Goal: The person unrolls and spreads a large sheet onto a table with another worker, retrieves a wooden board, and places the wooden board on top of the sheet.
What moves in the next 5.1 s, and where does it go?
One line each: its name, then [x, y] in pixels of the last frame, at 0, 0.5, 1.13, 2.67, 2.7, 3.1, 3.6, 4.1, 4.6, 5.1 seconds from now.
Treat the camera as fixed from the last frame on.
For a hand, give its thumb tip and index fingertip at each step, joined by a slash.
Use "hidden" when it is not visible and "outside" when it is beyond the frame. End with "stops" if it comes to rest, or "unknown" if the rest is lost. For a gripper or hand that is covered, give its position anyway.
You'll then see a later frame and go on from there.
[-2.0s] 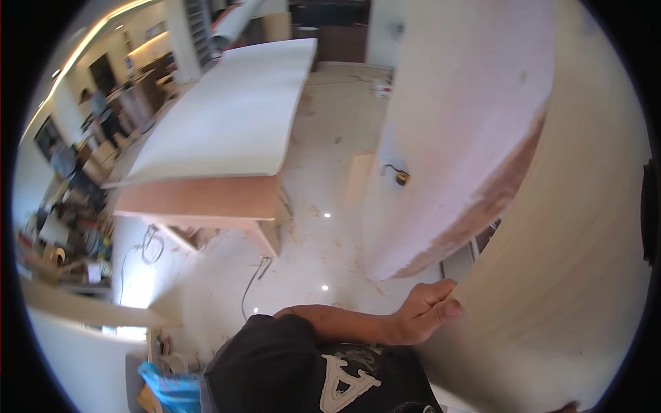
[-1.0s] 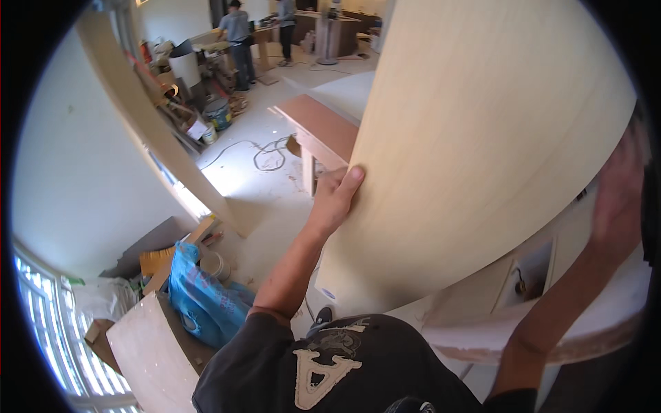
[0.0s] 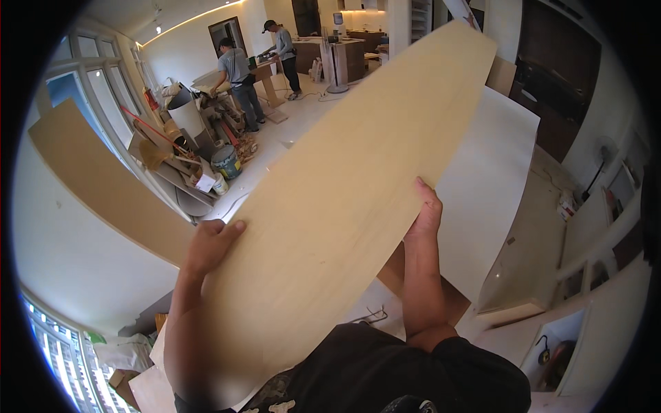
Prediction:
long light wooden board with round sticker: [356, 186] [367, 193] [366, 199] [401, 176] [404, 174] [412, 170] [407, 176] [402, 174] [397, 173] [417, 179]
left hand: [240, 221]/[230, 242] [285, 217]/[271, 233] [292, 241]/[280, 249] [319, 247]/[316, 253] [326, 243]/[323, 249] [307, 291]/[297, 292] [298, 337]/[291, 340] [313, 286]/[308, 287] [267, 310]/[263, 314] [299, 213]/[304, 214]
right hand: [420, 176]/[410, 163] [405, 193]/[399, 189] [392, 217]/[387, 220] [399, 238]/[386, 256] [399, 238]/[386, 256] [390, 240]/[386, 253] [378, 237]/[383, 242] [351, 250]/[351, 250] [361, 245]/[368, 240] [383, 245]/[392, 253]

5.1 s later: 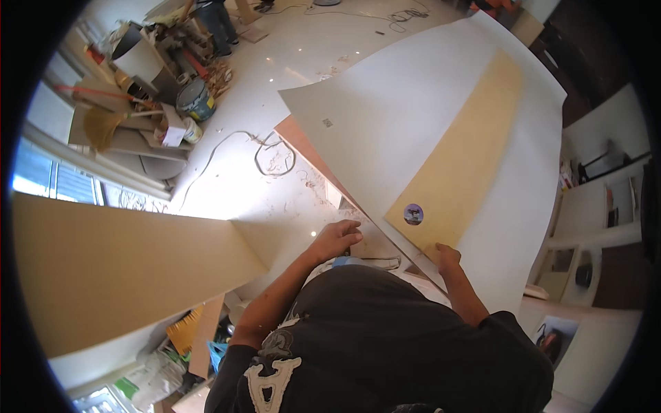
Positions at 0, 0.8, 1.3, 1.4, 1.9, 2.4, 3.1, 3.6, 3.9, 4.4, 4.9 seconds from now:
long light wooden board with round sticker: [470, 155] [467, 123] [479, 103] [496, 107] [514, 99] [484, 85] [467, 91] stops
left hand: [359, 234]/[357, 224] [396, 161]/[386, 176] [416, 116]/[420, 129] [435, 112]/[439, 125] [437, 117]/[442, 131] [392, 128]/[393, 138] [360, 166]/[349, 165] [281, 244]/[279, 245] [273, 244]/[270, 251] [284, 261]/[279, 268] [291, 256]/[288, 264]
right hand: [436, 240]/[440, 245] [448, 227]/[437, 235] [425, 223]/[423, 224] [420, 230]/[430, 228] [425, 191]/[431, 187] [400, 245]/[403, 244] [387, 321]/[386, 327] [390, 209]/[407, 190] [355, 200]/[362, 176] [361, 192]/[358, 173] [358, 184]/[359, 167]

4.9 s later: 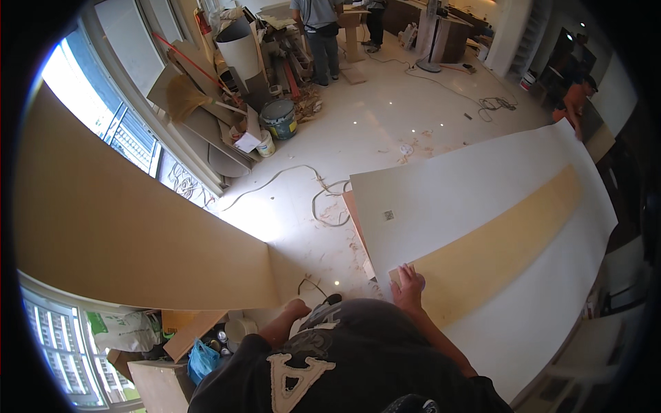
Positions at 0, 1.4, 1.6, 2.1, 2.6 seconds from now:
left hand: [307, 308]/[301, 313] [304, 295]/[296, 297] [312, 296]/[304, 300] [302, 295]/[293, 294] [315, 289]/[305, 284]
right hand: [392, 279]/[399, 264] [425, 407]/[403, 402] [418, 399]/[385, 389] [454, 363]/[440, 363] outside

